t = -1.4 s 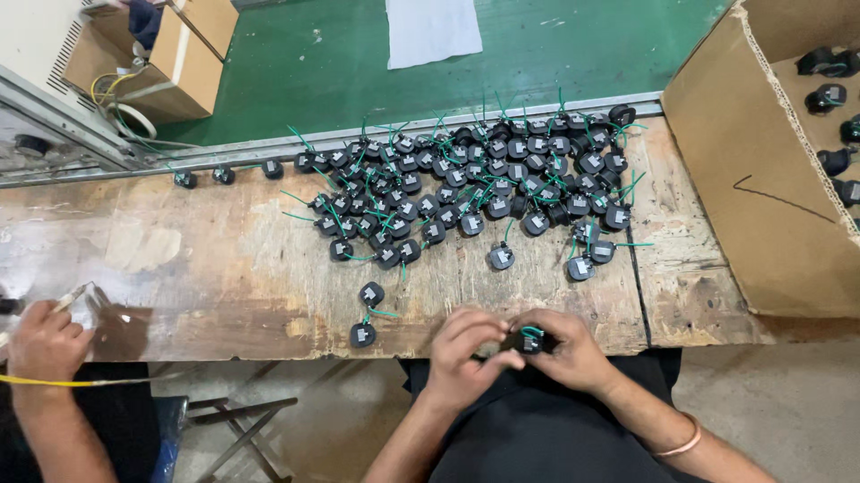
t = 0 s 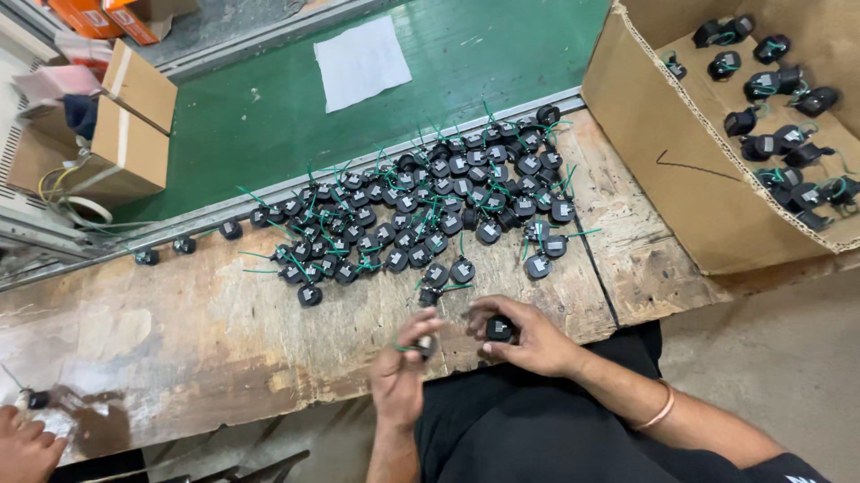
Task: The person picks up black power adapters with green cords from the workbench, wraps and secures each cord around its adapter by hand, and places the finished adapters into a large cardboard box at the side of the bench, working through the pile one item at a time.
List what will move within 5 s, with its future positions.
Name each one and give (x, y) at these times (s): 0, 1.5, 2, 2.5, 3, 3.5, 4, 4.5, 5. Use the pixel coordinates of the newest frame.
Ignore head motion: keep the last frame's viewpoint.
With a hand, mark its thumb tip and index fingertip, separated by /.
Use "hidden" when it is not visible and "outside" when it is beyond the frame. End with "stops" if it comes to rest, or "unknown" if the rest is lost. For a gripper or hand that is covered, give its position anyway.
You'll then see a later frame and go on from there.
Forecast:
black adapter with green cord: (423, 346) (423, 301) (431, 307) (497, 350) (525, 345) (523, 336) (541, 343) (534, 348) (527, 350)
black adapter with green cord: (429, 295) (429, 295) (429, 295) (429, 295) (418, 320) (489, 314) (511, 342) (511, 347) (501, 349)
left hand: (415, 351)/(430, 327) (423, 298)/(420, 284) (414, 306)/(409, 296) (497, 336)/(477, 332) (430, 335)/(407, 309) (494, 323)/(482, 302) (533, 336)/(535, 301) (503, 323)/(505, 312) (508, 335)/(485, 338)
right hand: (486, 349)/(475, 311) (493, 357)/(479, 354) (493, 351)/(484, 304) (493, 370)/(486, 335) (495, 368)/(503, 346) (497, 348)/(489, 299) (509, 363)/(496, 319) (502, 369)/(498, 317) (504, 369)/(500, 342)

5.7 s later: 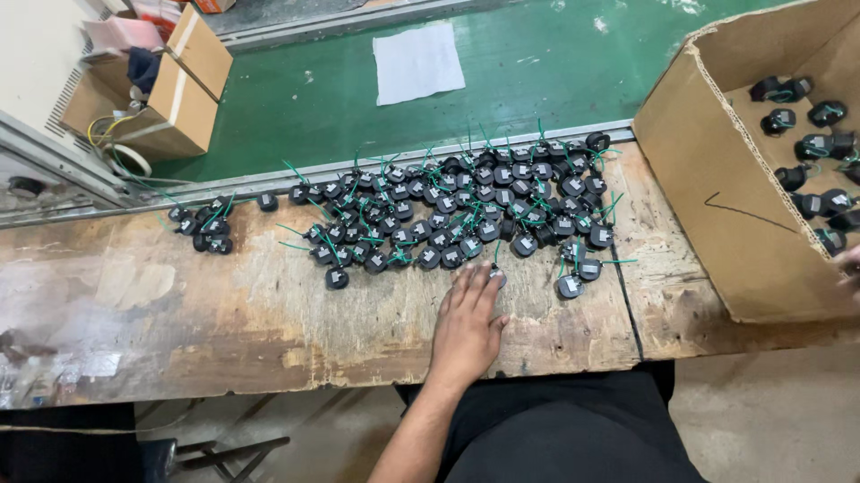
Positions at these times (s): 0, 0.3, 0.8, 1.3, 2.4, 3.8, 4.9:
black adapter with green cord: (496, 278) (489, 298) (504, 329) (529, 344) hidden hidden hidden
black adapter with green cord: (451, 256) (451, 256) (451, 256) (451, 256) (535, 342) hidden hidden
black adapter with green cord: (429, 258) (429, 258) (429, 258) (429, 258) (429, 258) (537, 342) (553, 353)
left hand: (504, 318)/(495, 275) (502, 314)/(487, 289) (503, 323)/(498, 313) (517, 350)/(513, 338) (525, 327)/(533, 318) (529, 330)/(524, 302) (424, 275)/(405, 250)
right hand: (775, 290)/(789, 256) (765, 245)/(781, 210) (562, 351)/(553, 286) (513, 361)/(511, 343) (523, 354)/(521, 326) (519, 361)/(518, 311) (524, 369)/(540, 349)

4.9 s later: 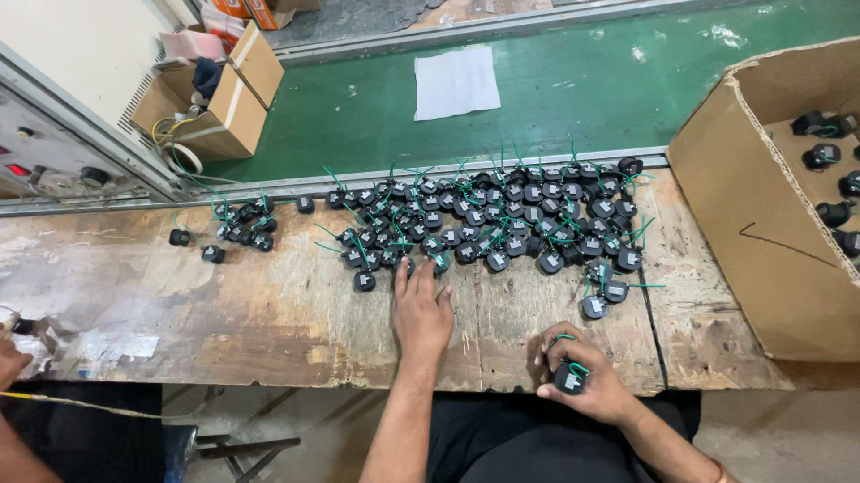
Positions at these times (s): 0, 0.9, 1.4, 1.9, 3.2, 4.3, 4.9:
black adapter with green cord: (571, 377) (580, 370) (573, 369) (570, 373) (604, 343) (603, 347) (601, 339)
black adapter with green cord: (404, 267) (463, 313) (546, 359) (540, 367) (580, 329) (582, 337) (584, 330)
black adapter with green cord: hidden (404, 271) (404, 271) (404, 271) (404, 271) (404, 271) (451, 324)
black adapter with green cord: hidden hidden hidden hidden (403, 289) (553, 354) (558, 341)
left hand: (446, 288)/(429, 263) (464, 303)/(467, 294) (536, 347)/(546, 337) (516, 337)/(505, 334) (384, 285)/(381, 272) (434, 312)/(420, 302) (454, 319)/(457, 307)
right hand: (540, 390)/(558, 372) (538, 382)/(541, 358) (531, 380)/(533, 337) (533, 384)/(534, 351) (579, 346)/(558, 309) (565, 358)/(552, 329) (574, 345)/(559, 308)

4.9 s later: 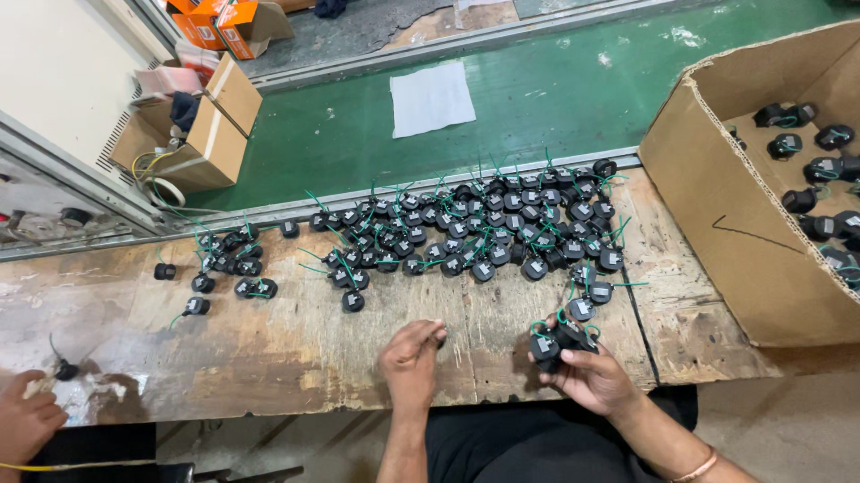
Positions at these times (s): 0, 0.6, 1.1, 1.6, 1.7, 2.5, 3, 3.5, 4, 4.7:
black adapter with green cord: (585, 342) (589, 348) (585, 360) (575, 368) (637, 374) hidden hidden hidden hidden hidden
black adapter with green cord: (567, 334) (570, 331) (566, 343) (552, 351) (612, 353) hidden hidden hidden hidden hidden
black adapter with green cord: (438, 338) (549, 362) (539, 375) (526, 373) (574, 371) hidden hidden hidden hidden hidden
black adapter with green cord: (544, 347) (542, 337) (538, 349) (527, 352) (577, 344) hidden hidden hidden hidden hidden
black adapter with green cord: (352, 301) (352, 301) (352, 301) (352, 301) (352, 301) (379, 336) (516, 382) (523, 378) (533, 379) (532, 377)
black adapter with green cord: hidden hidden hidden hidden hidden (359, 277) (359, 277) (359, 277) (359, 277) (403, 309)
left hand: (441, 333)/(442, 321) (536, 355)/(538, 344) (532, 362)/(524, 360) (349, 318)/(318, 303) (377, 312)/(341, 288) (394, 318)/(385, 312) (513, 369)/(507, 366) (516, 380)/(508, 368) (385, 302)/(379, 300) (411, 306)/(405, 290)
right hand: (560, 350)/(543, 314) (554, 356)/(544, 311) (544, 374)/(544, 331) (535, 380)/(529, 336) (587, 377)/(586, 338) (783, 280)/(796, 266) (532, 397)/(514, 341) (511, 394)/(516, 374) (517, 395)/(513, 375) (518, 393)/(503, 372)

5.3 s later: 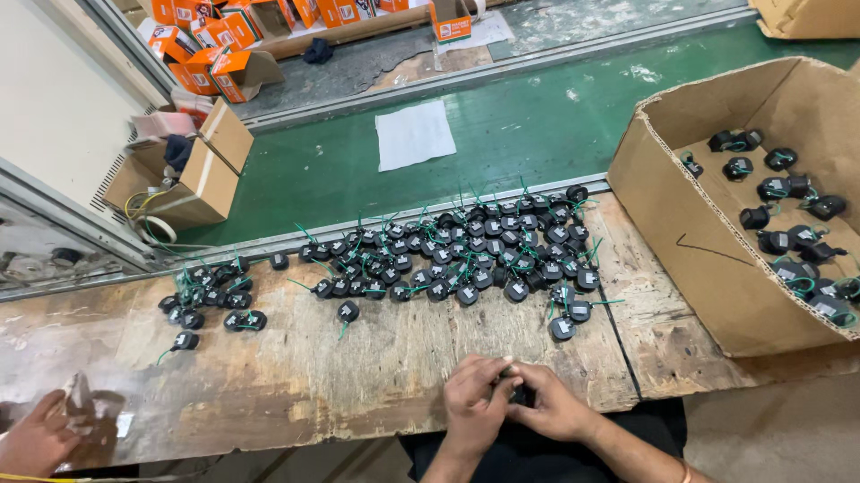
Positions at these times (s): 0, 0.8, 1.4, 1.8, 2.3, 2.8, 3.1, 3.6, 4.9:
black adapter with green cord: (513, 386) (523, 390) (532, 374) hidden hidden hidden hidden hidden hidden
black adapter with green cord: hidden hidden (437, 347) (518, 395) (541, 396) (536, 399) (541, 399) (545, 397) (551, 392)
black adapter with green cord: (348, 311) (348, 311) (348, 311) (348, 311) (348, 311) (348, 311) (362, 317) (385, 327) (523, 383)
left hand: (518, 376)/(509, 360) (482, 348)/(472, 338) (440, 346)/(432, 333) (501, 386)/(506, 375) (409, 330)/(403, 322) (404, 309)/(375, 276) (393, 306)/(392, 294) (370, 308)/(366, 295) (509, 383)/(507, 372)
right hand: (494, 407)/(491, 356) (501, 403)/(506, 377) (508, 395)/(500, 362) (505, 422)/(501, 382) (507, 419)/(524, 396) (506, 423)/(523, 401) (510, 422)/(526, 402) (513, 422)/(529, 402) (517, 410)/(513, 372)

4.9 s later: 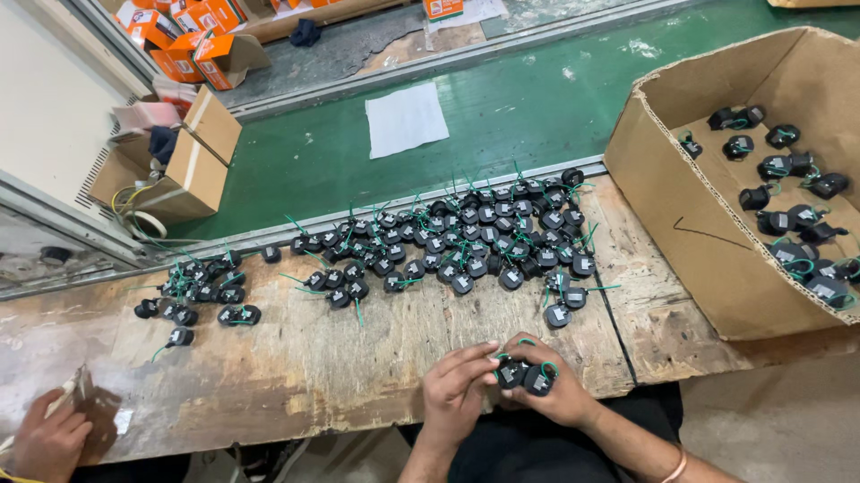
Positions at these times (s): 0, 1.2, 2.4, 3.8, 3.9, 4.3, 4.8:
black adapter with green cord: (339, 298) (338, 307) (494, 390) (490, 406) (490, 405) (490, 410) (511, 401)
black adapter with green cord: hidden hidden hidden (350, 351) (365, 360) (406, 381) (406, 381)
bunch of black adapters with green cords: (204, 290) (204, 290) (204, 290) (341, 303) (362, 311) (405, 318) (406, 322)
left hand: (495, 373)/(493, 362) (359, 303)/(342, 289) (443, 363)/(433, 358) (354, 277)/(323, 244) (371, 287)/(338, 255) (405, 300)/(373, 279) (366, 380)/(360, 364)
right hand: (505, 398)/(501, 360) (711, 284)/(741, 259) (490, 402)/(487, 384) (485, 423)/(478, 401) (482, 424)/(478, 402) (482, 428)/(480, 407) (497, 420)/(491, 398)

